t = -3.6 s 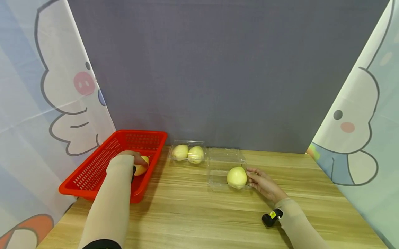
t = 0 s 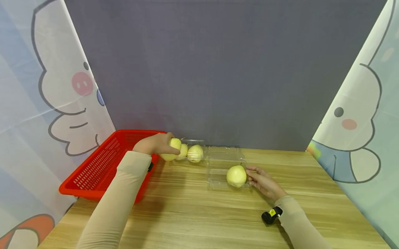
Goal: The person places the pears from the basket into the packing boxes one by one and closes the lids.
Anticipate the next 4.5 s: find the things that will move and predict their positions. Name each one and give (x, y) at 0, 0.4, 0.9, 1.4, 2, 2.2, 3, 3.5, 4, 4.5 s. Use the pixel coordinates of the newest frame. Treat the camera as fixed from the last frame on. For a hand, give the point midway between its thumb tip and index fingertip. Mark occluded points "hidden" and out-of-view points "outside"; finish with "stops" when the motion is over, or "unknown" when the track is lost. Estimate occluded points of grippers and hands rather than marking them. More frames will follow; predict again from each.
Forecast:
yellow pear: (171, 149) (182, 154) (197, 157) (209, 159) (217, 163) (218, 165) (219, 170) stops
left hand: (173, 149) (185, 154) (199, 158) (212, 158) (221, 161) (221, 163) (223, 170) (222, 172) (225, 170) (220, 169)

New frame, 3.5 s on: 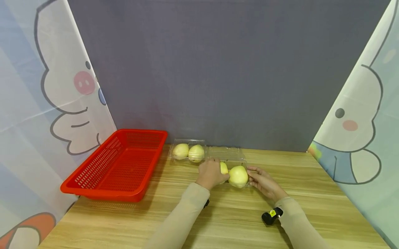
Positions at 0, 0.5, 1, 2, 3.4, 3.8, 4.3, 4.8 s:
left hand: (223, 172) (226, 170) (221, 169) (208, 169) (209, 173) stops
right hand: (249, 173) (249, 173) (249, 173) (249, 173) (251, 168) (249, 163) (245, 162) (244, 160)

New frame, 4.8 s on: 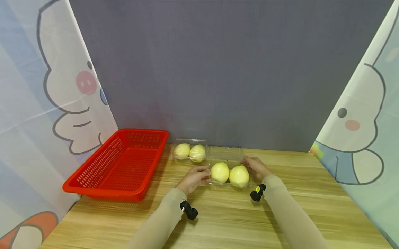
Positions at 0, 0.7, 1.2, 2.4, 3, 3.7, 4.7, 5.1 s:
right hand: (245, 160) (246, 158) (247, 156) (250, 150) (249, 152) (247, 157) (246, 160) (245, 160)

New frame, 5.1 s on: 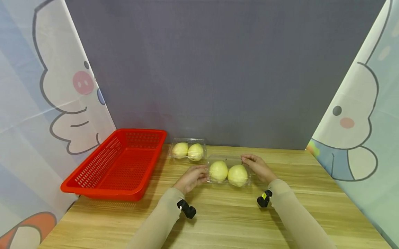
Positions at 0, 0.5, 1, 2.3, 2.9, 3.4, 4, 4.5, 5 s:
right hand: (243, 159) (243, 159) (243, 159) (251, 171) (251, 183) (250, 189) stops

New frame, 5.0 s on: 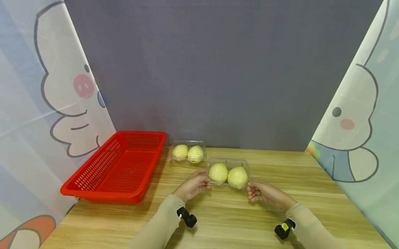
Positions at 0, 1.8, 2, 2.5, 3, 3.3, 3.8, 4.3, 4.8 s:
left hand: (208, 178) (218, 173) stops

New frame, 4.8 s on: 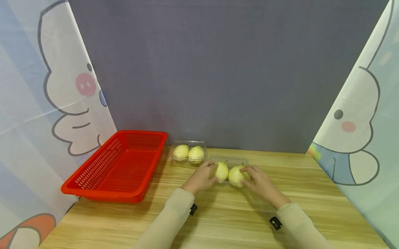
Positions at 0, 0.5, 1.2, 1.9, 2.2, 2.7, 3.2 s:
yellow pear: (220, 172) (220, 166) (219, 162) (219, 157) stops
clear plastic clamshell box: (229, 173) (228, 167) (227, 163) (226, 158) stops
left hand: (219, 175) (219, 169) (218, 164) (218, 160) (218, 158) stops
right hand: (242, 180) (242, 173) (241, 167) (239, 161) (239, 160) stops

